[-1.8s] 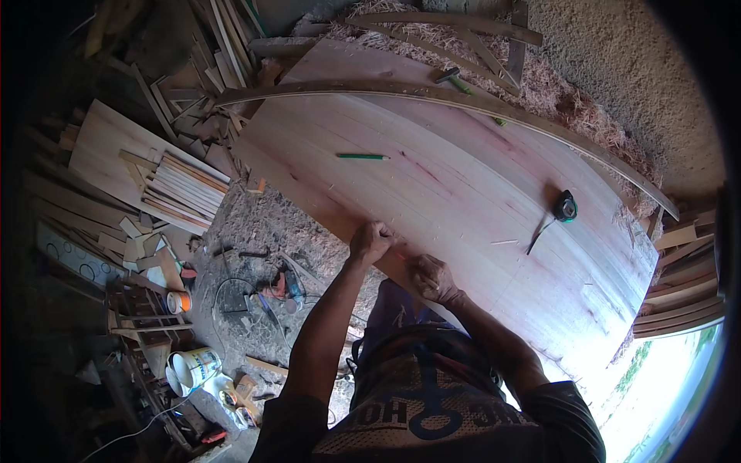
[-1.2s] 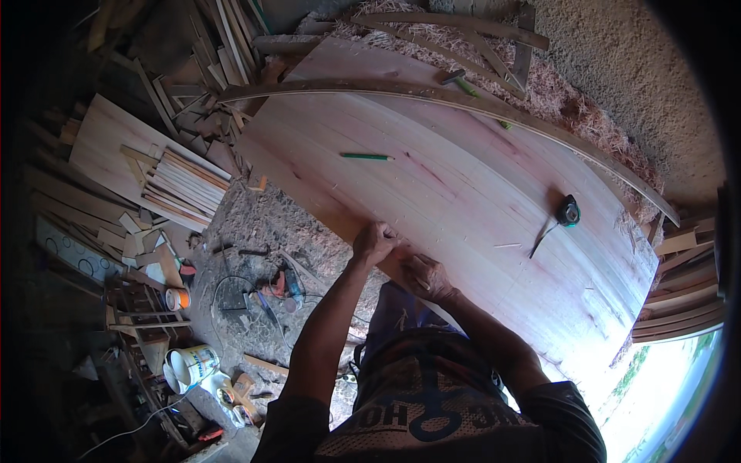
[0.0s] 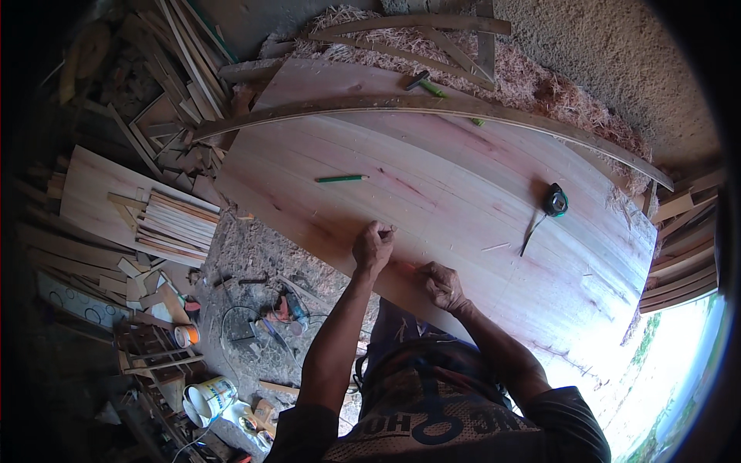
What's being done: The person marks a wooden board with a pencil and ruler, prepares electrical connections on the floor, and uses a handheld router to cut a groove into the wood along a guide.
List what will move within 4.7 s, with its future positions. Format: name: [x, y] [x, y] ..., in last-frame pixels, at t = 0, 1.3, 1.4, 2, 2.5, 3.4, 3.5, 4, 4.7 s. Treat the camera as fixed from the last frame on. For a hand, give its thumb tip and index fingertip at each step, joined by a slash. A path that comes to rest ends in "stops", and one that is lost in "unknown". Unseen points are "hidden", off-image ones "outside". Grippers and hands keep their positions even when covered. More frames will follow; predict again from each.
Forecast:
red pencil: [417, 269] [412, 267] [414, 262] [417, 255] [418, 246] [416, 242] [418, 241] [421, 243] [425, 223]
small wooden marking piece: [386, 233] [384, 228] [384, 231] [392, 206] [391, 204] [392, 205] [391, 205] [390, 207] [373, 214]
left hand: [391, 230]/[387, 230] [391, 231]/[386, 231] [391, 230]/[386, 231] [400, 207]/[393, 207] [400, 209]/[392, 207] [397, 209]/[392, 208] [396, 209]/[391, 208] [397, 209]/[391, 210] [381, 213]/[375, 215]
right hand: [428, 277]/[420, 271] [406, 264]/[402, 254] [413, 265]/[410, 257] [424, 261]/[419, 254] [419, 253]/[417, 244] [409, 238]/[409, 230] [409, 238]/[409, 229] [410, 239]/[409, 231] [425, 228]/[424, 223]

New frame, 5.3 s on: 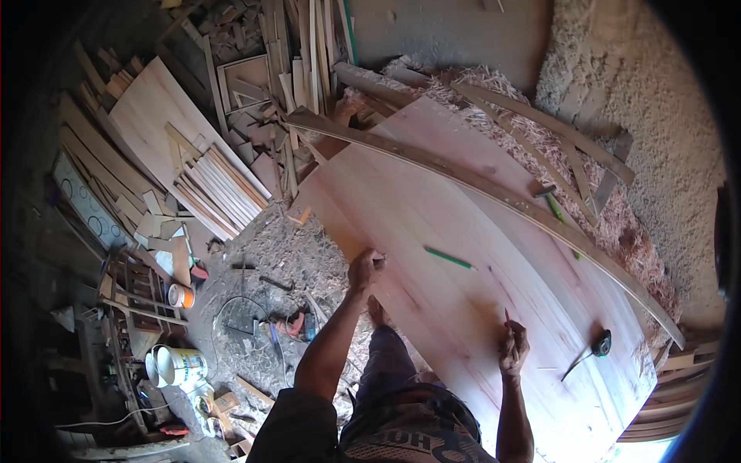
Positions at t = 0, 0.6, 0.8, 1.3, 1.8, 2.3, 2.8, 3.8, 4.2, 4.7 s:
red pencil: [508, 324] [406, 242] [405, 245] [405, 246] [405, 246] [389, 230] [324, 215] [331, 215] [361, 205] [358, 205]
small wooden marking piece: [379, 259] [331, 200] [330, 201] [326, 197] [324, 197] [327, 198] [328, 197] [329, 196] [345, 186] [344, 184]
left hand: [385, 261]/[380, 260] [334, 200]/[332, 198] [335, 201]/[333, 200] [328, 197]/[327, 194] [328, 197]/[327, 194] [329, 199]/[329, 196] [331, 198]/[331, 196] [334, 196]/[331, 197] [350, 186]/[346, 187] [350, 185]/[347, 186]
right hand: [511, 331]/[509, 325] [399, 259]/[402, 242] [398, 262]/[401, 243] [395, 262]/[401, 244] [396, 263]/[402, 244] [380, 244]/[387, 228] [320, 212]/[321, 203] [329, 213]/[329, 205] [359, 217]/[360, 206] [355, 217]/[359, 206]

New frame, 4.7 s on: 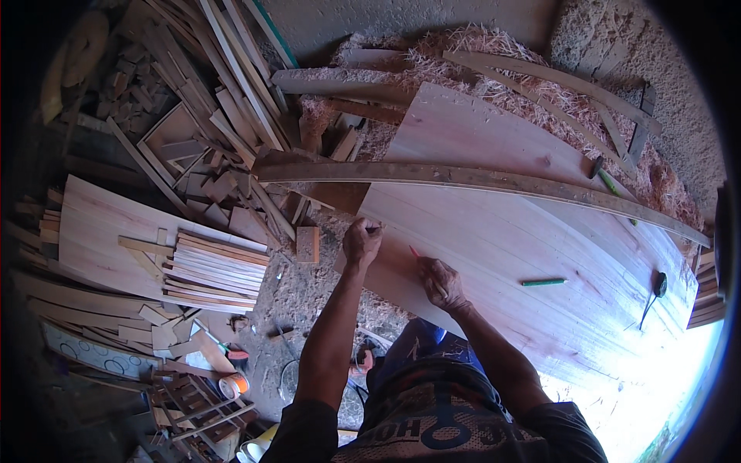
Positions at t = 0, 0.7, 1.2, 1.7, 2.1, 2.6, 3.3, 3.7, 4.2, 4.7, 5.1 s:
red pencil: [419, 258] [397, 265] [397, 263] [400, 263] [425, 231] [425, 232] [410, 239] [410, 237] [464, 168] [472, 144] [468, 144]
small wooden marking piece: [373, 227] [374, 225] [375, 227] [374, 227] [383, 208] [383, 205] [386, 205] [388, 204] [384, 206] [393, 190] [389, 187]
left hand: [381, 226]/[377, 228] [381, 228]/[374, 228] [384, 228]/[376, 229] [380, 229]/[376, 229] [393, 207]/[385, 211] [393, 206]/[387, 207] [388, 209]/[387, 207] [389, 209]/[387, 208] [392, 206]/[386, 210] [401, 188]/[394, 193] [396, 188]/[392, 190]
right hand: [423, 275]/[422, 261] [393, 264]/[389, 253] [393, 263]/[390, 254] [393, 262]/[391, 253] [427, 247]/[429, 231] [424, 249]/[427, 232] [403, 237]/[400, 226] [403, 236]/[400, 226] [454, 196]/[460, 177] [464, 170]/[469, 145] [460, 169]/[465, 148]

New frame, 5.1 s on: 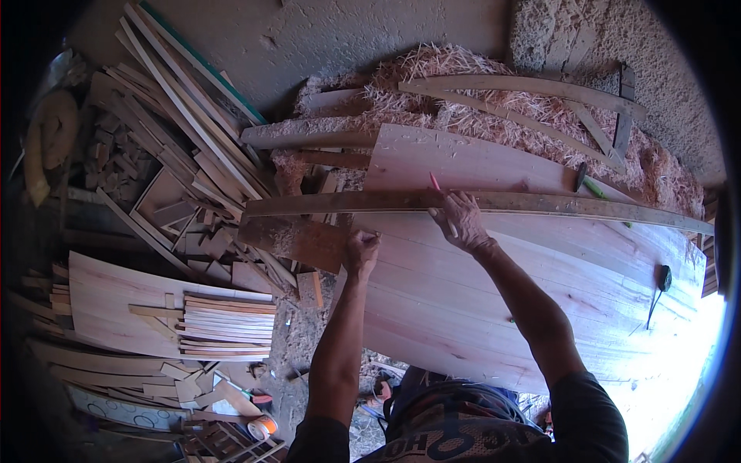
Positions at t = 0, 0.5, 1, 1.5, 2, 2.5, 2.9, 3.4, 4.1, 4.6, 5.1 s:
red pencil: [438, 186] [405, 264] [403, 270] [402, 270] [409, 269] [402, 269] [406, 266] [467, 309] [473, 348] [479, 352] [503, 338]
small wooden marking piece: [370, 237] [373, 235] [372, 236] [371, 236] [371, 235] [369, 235] [372, 232] [354, 238] hidden hidden hidden
left hand: [377, 237]/[374, 239] [379, 236]/[376, 239] [380, 235]/[375, 239] [379, 237]/[374, 238] [378, 235]/[375, 236] [376, 237]/[373, 235] [378, 233]/[374, 234] [354, 239]/[351, 237] [343, 250]/[347, 240] [344, 237]/[342, 236] [414, 290]/[410, 284]
right hand: [434, 215]/[435, 192] [401, 265]/[399, 260] [395, 267]/[392, 260] [394, 267]/[392, 259] [397, 267]/[396, 260] [393, 266]/[391, 259] [396, 264]/[395, 257] [459, 310]/[457, 301] [462, 347]/[459, 338] [468, 350]/[466, 342] [495, 339]/[492, 332]

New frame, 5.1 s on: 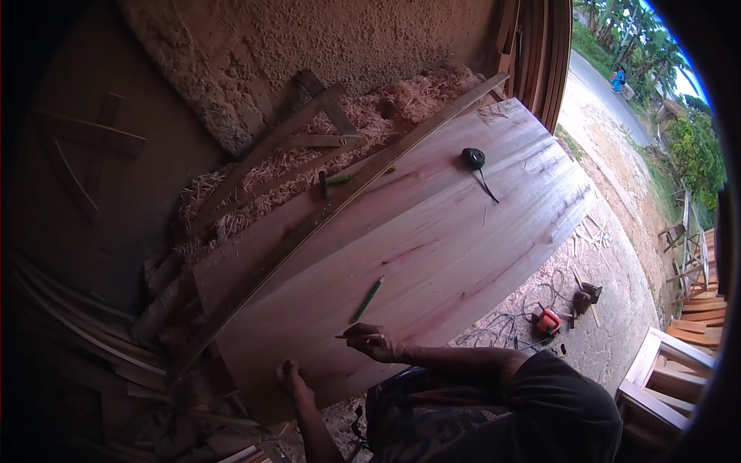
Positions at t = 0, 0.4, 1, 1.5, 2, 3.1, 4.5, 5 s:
red pencil: [360, 337] [415, 285] [465, 249] [452, 240] [447, 241] [425, 263] [452, 303] [451, 298]
small wooden marking piece: hidden hidden [393, 263] [388, 265] [387, 268] [385, 267] [410, 273] [394, 289]
left hand: [291, 360]/[287, 358] [378, 307]/[375, 308] [399, 256]/[392, 263] [394, 257]/[390, 267] [392, 259]/[390, 269] [390, 264]/[384, 265] [398, 265]/[405, 269] [387, 288]/[395, 285]
right hand: [352, 343]/[348, 340] [409, 287]/[400, 291] [458, 246]/[451, 248] [446, 238]/[440, 240] [441, 241]/[435, 243] [424, 268]/[419, 265] [444, 297]/[450, 308] [441, 303]/[439, 295]

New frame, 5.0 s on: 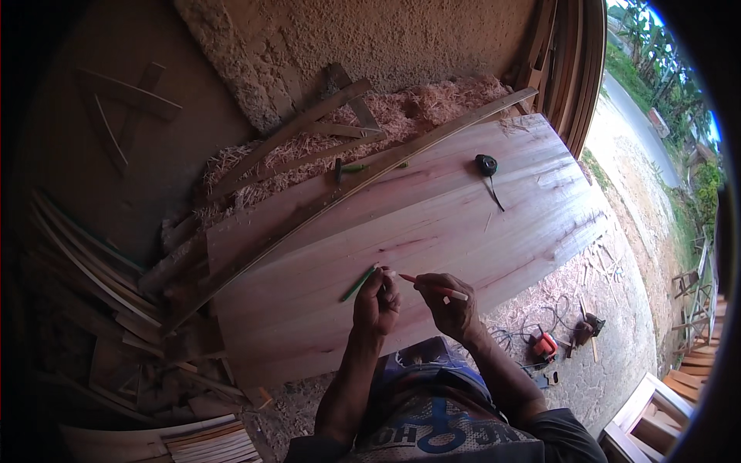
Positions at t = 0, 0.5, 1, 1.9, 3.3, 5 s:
red pencil: [433, 286] [428, 323] [448, 312] hidden hidden hidden
long wooden straightedge: [347, 186] [347, 186] [347, 186] [347, 186] [351, 181] [364, 137]
green-handled hammer: [353, 169] [353, 169] [353, 169] [353, 169] [353, 169] [427, 225]
small wooden marking piece: [386, 272] [396, 303] hidden hidden hidden hidden
left hand: [378, 270]/[387, 268] [388, 296]/[401, 298] [432, 310]/[448, 309] [340, 295]/[331, 288] [315, 228]/[304, 207] [273, 173]/[264, 153]
right hand: [423, 288]/[422, 280] [423, 321]/[421, 314] [441, 326]/[445, 315] [507, 400]/[500, 391] [465, 405]/[465, 402] [446, 243]/[444, 236]

